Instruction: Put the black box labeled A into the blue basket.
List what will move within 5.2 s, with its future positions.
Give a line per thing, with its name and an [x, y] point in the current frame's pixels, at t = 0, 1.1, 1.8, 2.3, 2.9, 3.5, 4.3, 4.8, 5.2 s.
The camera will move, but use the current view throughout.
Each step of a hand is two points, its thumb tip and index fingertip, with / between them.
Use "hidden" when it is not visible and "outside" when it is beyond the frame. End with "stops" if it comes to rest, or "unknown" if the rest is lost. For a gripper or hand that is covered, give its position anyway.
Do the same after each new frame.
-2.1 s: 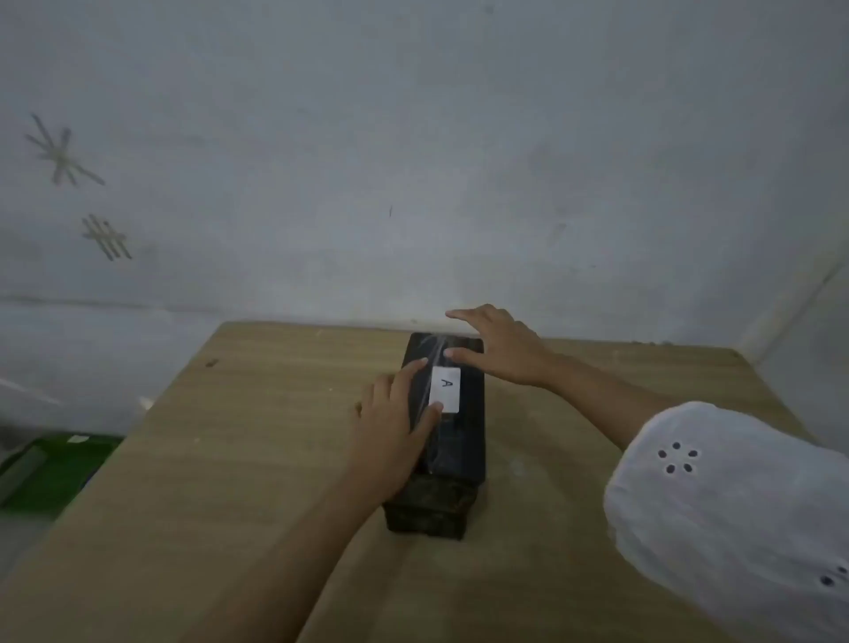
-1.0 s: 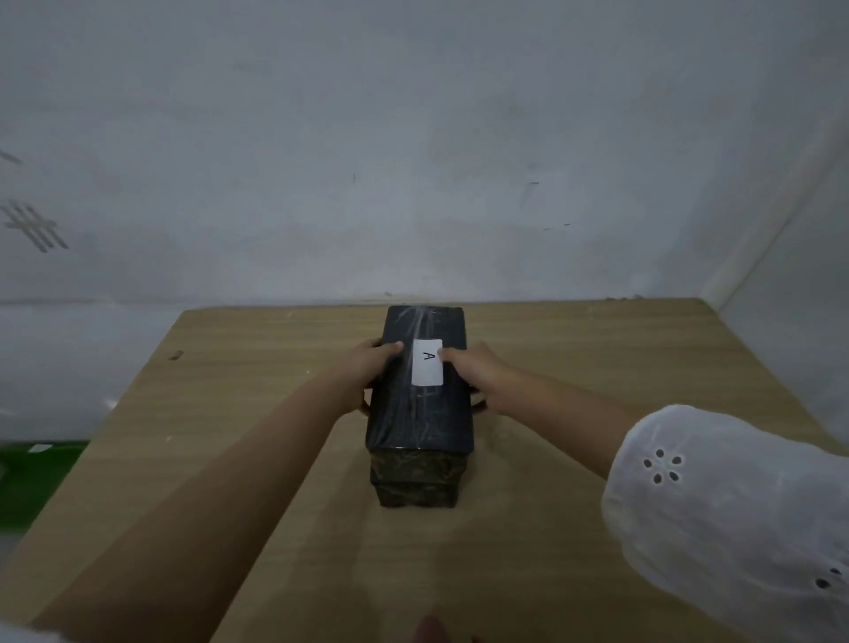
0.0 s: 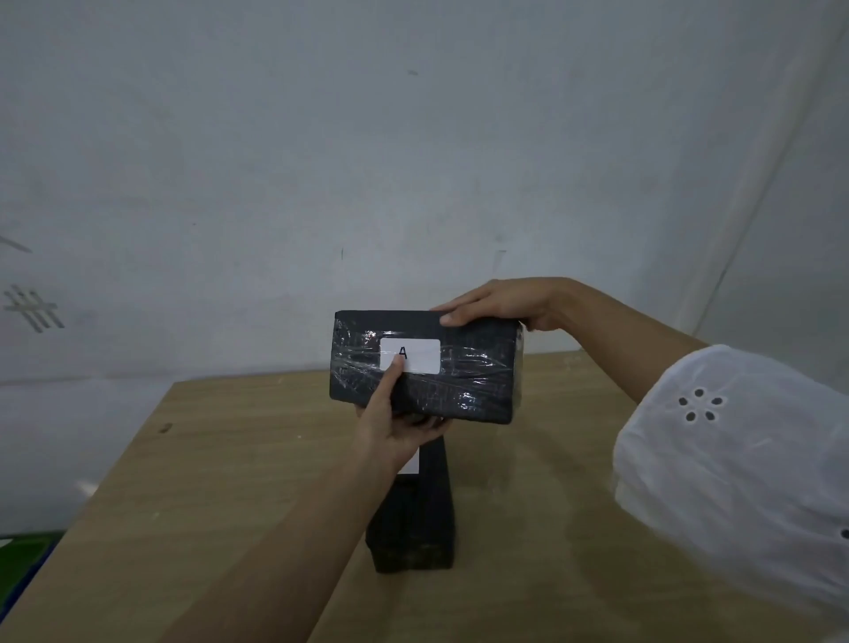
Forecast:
black box labeled A: [426, 366] [445, 292] [267, 358] outside outside outside [34, 523] [89, 567] [107, 575]
left hand: [416, 357]/[413, 376] [353, 299]/[358, 305] [155, 359]/[183, 366] outside outside outside outside [21, 580]/[33, 572] [41, 590]/[54, 580]
right hand: [438, 325]/[430, 320] [526, 238]/[501, 244] [343, 318]/[329, 331] [12, 388]/[16, 400] outside outside [48, 508]/[64, 513] [97, 552]/[103, 557] [111, 565]/[121, 566]

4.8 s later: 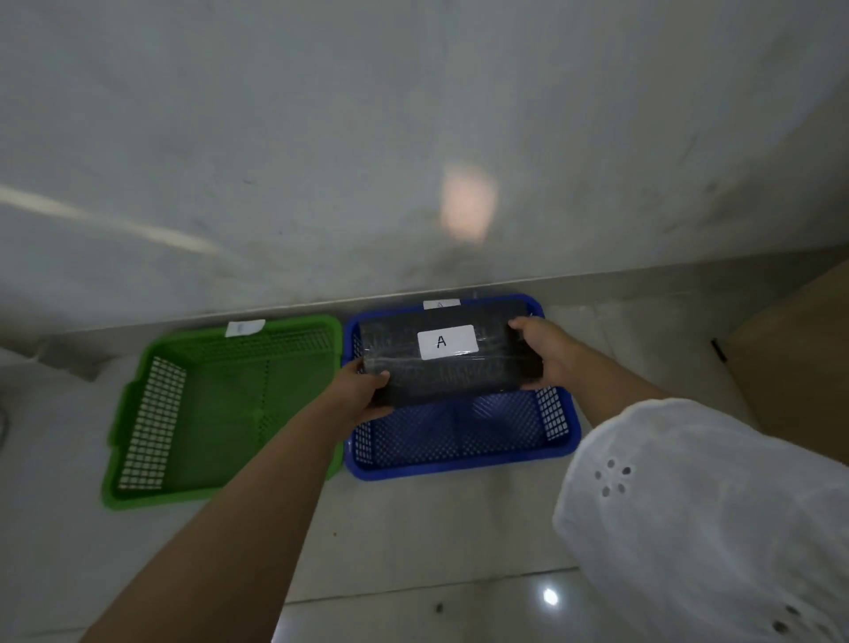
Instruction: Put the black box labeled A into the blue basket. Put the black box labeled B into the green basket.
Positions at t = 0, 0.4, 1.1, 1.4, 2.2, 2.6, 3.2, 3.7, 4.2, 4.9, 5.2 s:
black box labeled A: [448, 354] [453, 367] [454, 361] [482, 371] stops
left hand: [389, 376]/[380, 364] [403, 391]/[398, 376] [399, 365]/[361, 336] [355, 87]/outside unknown
right hand: [507, 324]/[501, 335] [504, 348]/[503, 350] [501, 306]/[534, 296] outside unknown

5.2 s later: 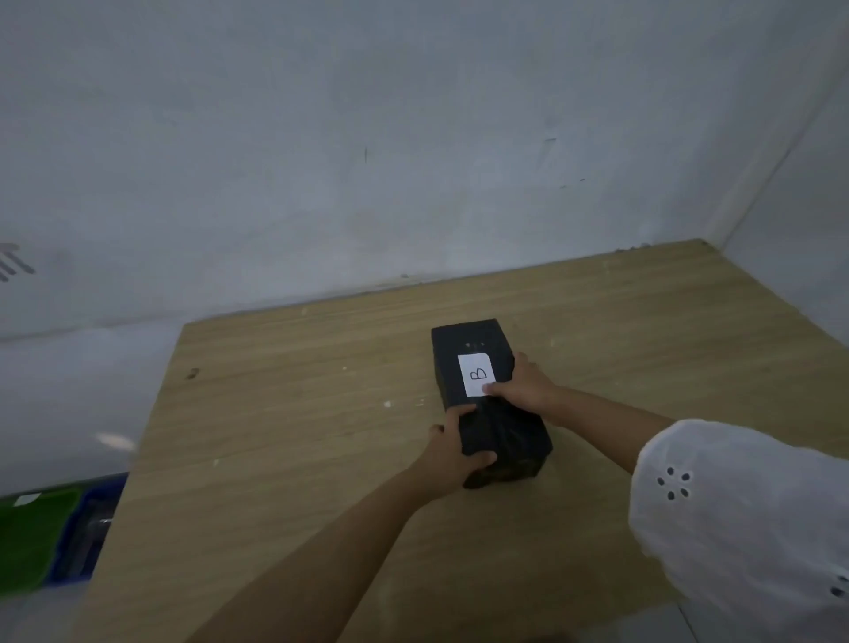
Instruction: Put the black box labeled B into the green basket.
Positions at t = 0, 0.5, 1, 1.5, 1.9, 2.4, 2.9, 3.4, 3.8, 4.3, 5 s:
black box labeled B: [488, 399] [491, 400] [499, 395] [481, 326] [428, 256] [379, 268] [269, 312] outside outside outside outside
left hand: [494, 455]/[471, 407] [498, 452]/[470, 449] [454, 408]/[437, 413] [428, 330]/[405, 318] [344, 252]/[318, 219] [276, 275]/[252, 237] [121, 310]/[135, 291] outside outside outside outside
right hand: [481, 390]/[502, 357] [478, 348]/[479, 322] [539, 362]/[552, 355] [544, 294]/[559, 297] [510, 223]/[525, 190] [464, 230]/[475, 191] [336, 268]/[360, 252] outside/[39, 350] outside outside outside

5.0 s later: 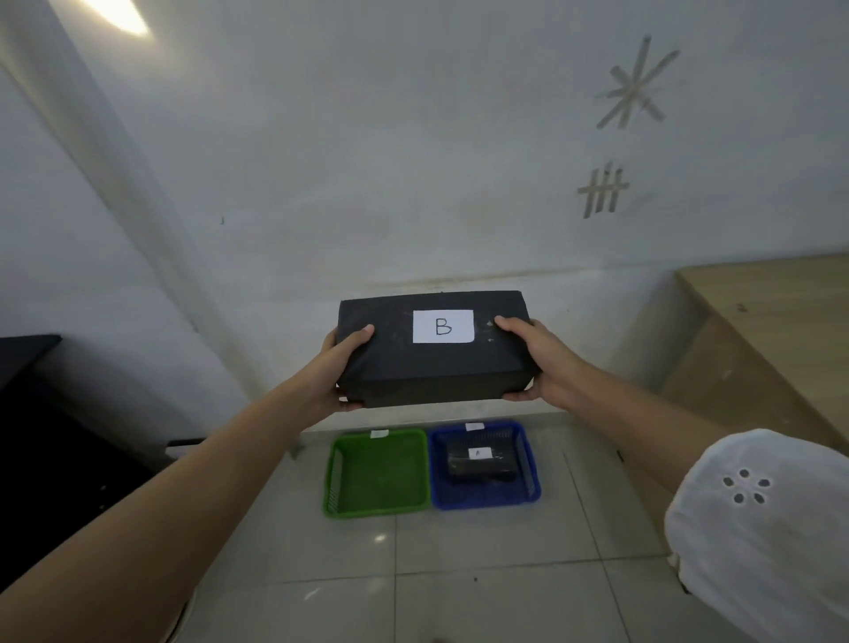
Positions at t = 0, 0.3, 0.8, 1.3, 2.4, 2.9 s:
black box labeled B: [435, 346] [381, 330] [363, 378] [370, 439] [381, 467] [380, 466]
left hand: [374, 328]/[362, 331] [330, 316]/[323, 320] [330, 372]/[321, 371] [341, 442]/[338, 434] [358, 476]/[358, 466] [360, 463]/[357, 454]
right hand: [494, 323]/[501, 328] [426, 308]/[437, 313] [393, 362]/[397, 368] [393, 424]/[397, 429] [402, 456]/[409, 456] [395, 449]/[411, 448]

